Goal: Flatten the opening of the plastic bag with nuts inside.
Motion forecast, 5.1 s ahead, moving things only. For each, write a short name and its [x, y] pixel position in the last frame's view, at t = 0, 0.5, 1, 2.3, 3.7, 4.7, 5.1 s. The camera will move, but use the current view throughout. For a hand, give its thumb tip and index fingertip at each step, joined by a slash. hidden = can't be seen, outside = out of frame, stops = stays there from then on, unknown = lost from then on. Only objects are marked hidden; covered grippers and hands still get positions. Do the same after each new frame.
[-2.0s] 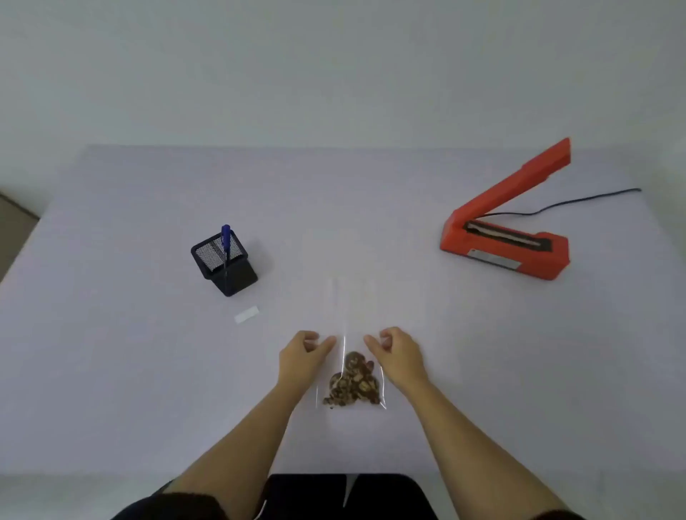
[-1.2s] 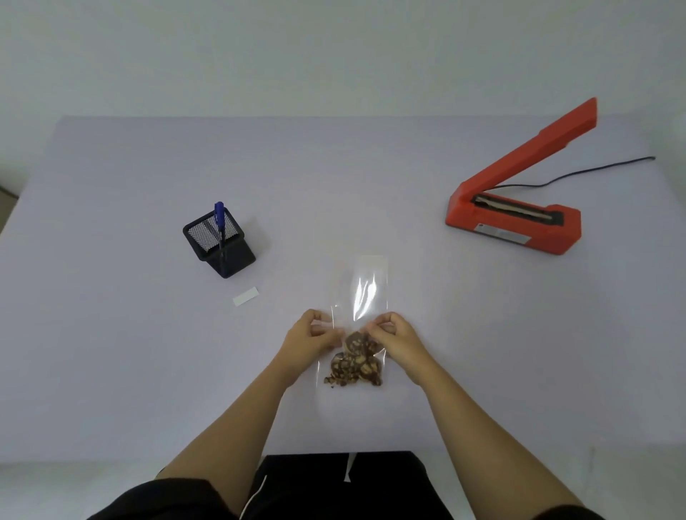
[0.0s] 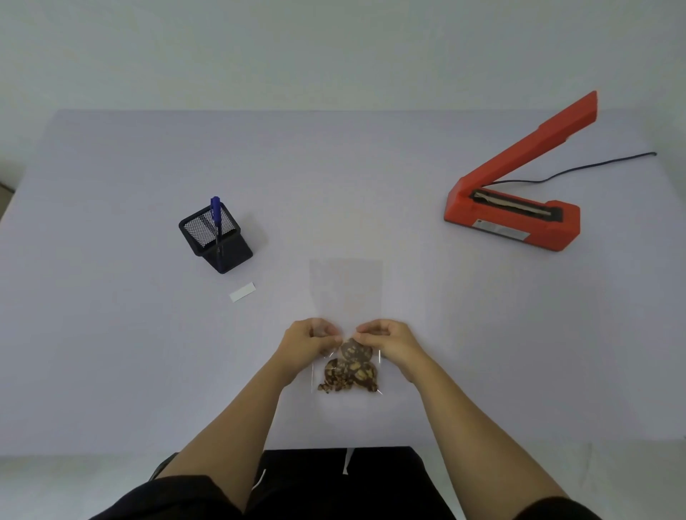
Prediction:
left hand: [340, 341]/[337, 339] [338, 341]/[339, 338] [332, 340]/[312, 313] [329, 330]/[333, 306] [333, 335]/[329, 282] [330, 335]/[340, 296] [331, 337]/[336, 276]
right hand: [354, 338]/[358, 331] [356, 340]/[356, 336] [365, 337]/[377, 314] [360, 332]/[365, 305] [361, 334]/[355, 290] [360, 332]/[353, 297] [360, 333]/[356, 275]

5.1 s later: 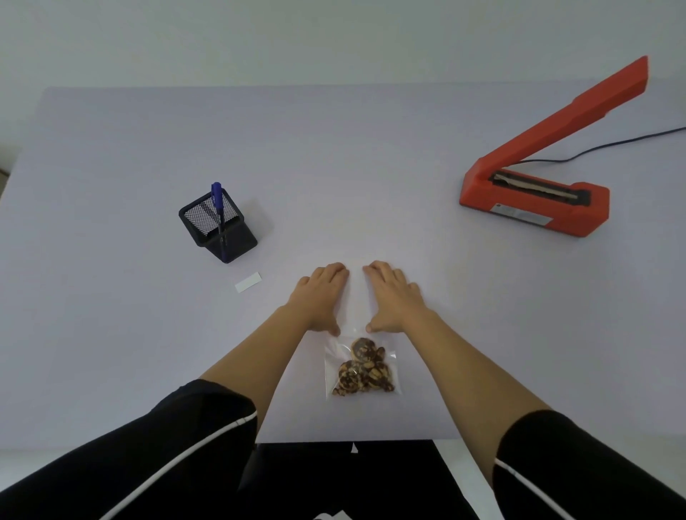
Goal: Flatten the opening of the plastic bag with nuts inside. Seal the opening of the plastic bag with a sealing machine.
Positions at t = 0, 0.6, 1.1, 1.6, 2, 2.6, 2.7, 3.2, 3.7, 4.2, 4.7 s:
clear plastic bag of nuts: [359, 338] [361, 341] [362, 341] [420, 317] [482, 279] [534, 244] [535, 242] [529, 245] [531, 249] [527, 252] [523, 255]
red heat sealer: [536, 187] [536, 187] [536, 187] [536, 187] [536, 187] [536, 187] [536, 187] [536, 187] [541, 182] [511, 201] [509, 202]
left hand: [340, 329]/[345, 266] [333, 329]/[324, 296] [335, 329]/[335, 305] [397, 287]/[400, 275] [463, 242]/[459, 235] [505, 214]/[508, 225] [505, 214]/[509, 224] [505, 214]/[511, 223] [507, 216]/[512, 226] [508, 218]/[509, 229] [505, 221]/[505, 229]
right hand: [370, 324]/[366, 265] [375, 327]/[386, 286] [374, 330]/[373, 300] [448, 292]/[447, 281] [526, 256]/[525, 248] [578, 222]/[588, 219] [579, 221]/[591, 218] [681, 123]/[682, 118] [627, 99]/[606, 81] [598, 187]/[602, 162] [588, 195]/[597, 169]

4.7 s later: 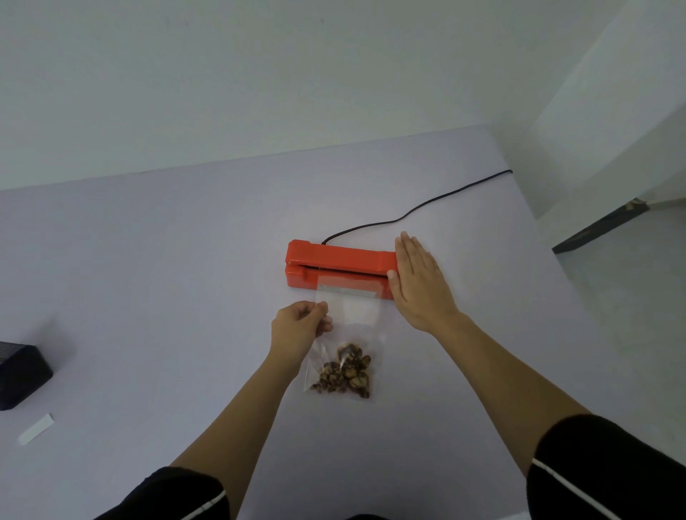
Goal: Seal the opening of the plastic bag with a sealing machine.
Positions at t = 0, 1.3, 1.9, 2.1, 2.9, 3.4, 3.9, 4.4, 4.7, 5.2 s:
clear plastic bag of nuts: [345, 339] [350, 339] [349, 339] [350, 339] [349, 336] [347, 335] [353, 319] [357, 321] [365, 310] [370, 307]
left hand: [322, 305]/[326, 312] [323, 307]/[329, 316] [323, 307]/[328, 316] [323, 306]/[328, 317] [320, 305]/[326, 315] [323, 291]/[328, 299] [322, 286]/[328, 298] [333, 274]/[332, 282] [348, 270]/[346, 277] [354, 269]/[353, 272]
right hand: [392, 270]/[402, 239] [393, 271]/[402, 239] [392, 271]/[401, 240] [391, 270]/[401, 239] [280, 209]/[292, 132] [397, 308]/[411, 243] [388, 294]/[410, 244] stops

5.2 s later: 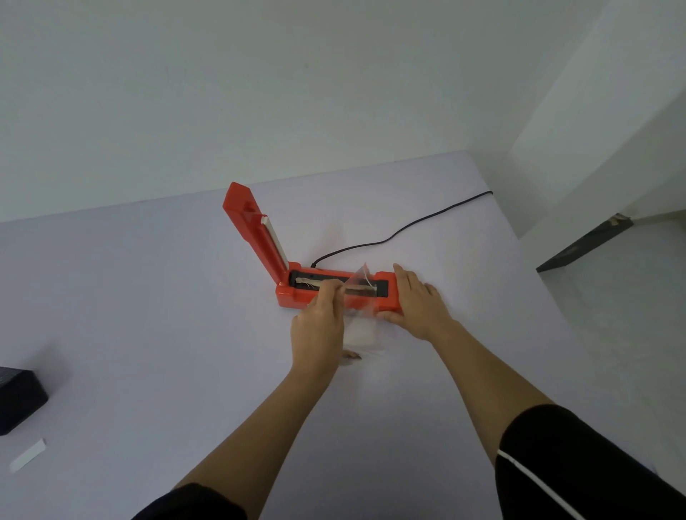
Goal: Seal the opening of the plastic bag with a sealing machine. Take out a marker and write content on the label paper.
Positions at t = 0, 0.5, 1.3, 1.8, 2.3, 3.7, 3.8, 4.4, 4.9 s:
clear plastic bag of nuts: [356, 325] [301, 339] [191, 480] [180, 490] stops
blue marker: outside outside outside outside outside outside outside outside [16, 424]
left hand: [338, 288]/[338, 291] [253, 308]/[258, 310] [149, 417]/[156, 423] [123, 425]/[119, 418] outside outside outside outside outside
right hand: [376, 313]/[396, 264] [384, 305]/[404, 257] [223, 435]/[224, 443] [212, 426]/[226, 417] [14, 381]/[26, 369] outside outside outside outside

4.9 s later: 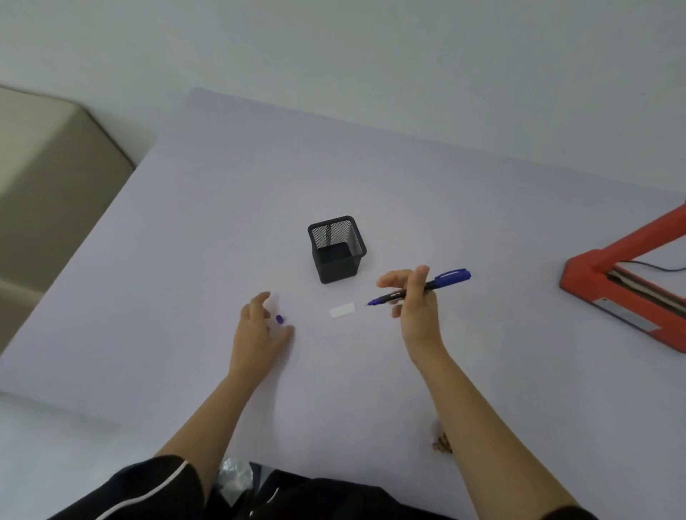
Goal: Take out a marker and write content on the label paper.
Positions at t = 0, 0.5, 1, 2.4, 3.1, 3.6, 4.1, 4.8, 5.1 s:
blue marker: [419, 288] [404, 310] [389, 326] [386, 315] [385, 317] [384, 315] [382, 314] stops
left hand: [284, 324]/[270, 303] [336, 322]/[331, 307] [340, 319]/[334, 313] [330, 309]/[329, 314] [337, 314]/[338, 306] [335, 313]/[334, 308] [335, 314]/[336, 310] [331, 307]/[328, 297] [335, 317]/[330, 303]
right hand: [422, 264]/[384, 282] [373, 287]/[376, 306] [351, 291]/[360, 305] [357, 290]/[357, 306] [358, 290]/[356, 308] [359, 287]/[357, 305] [355, 289]/[354, 307] stops

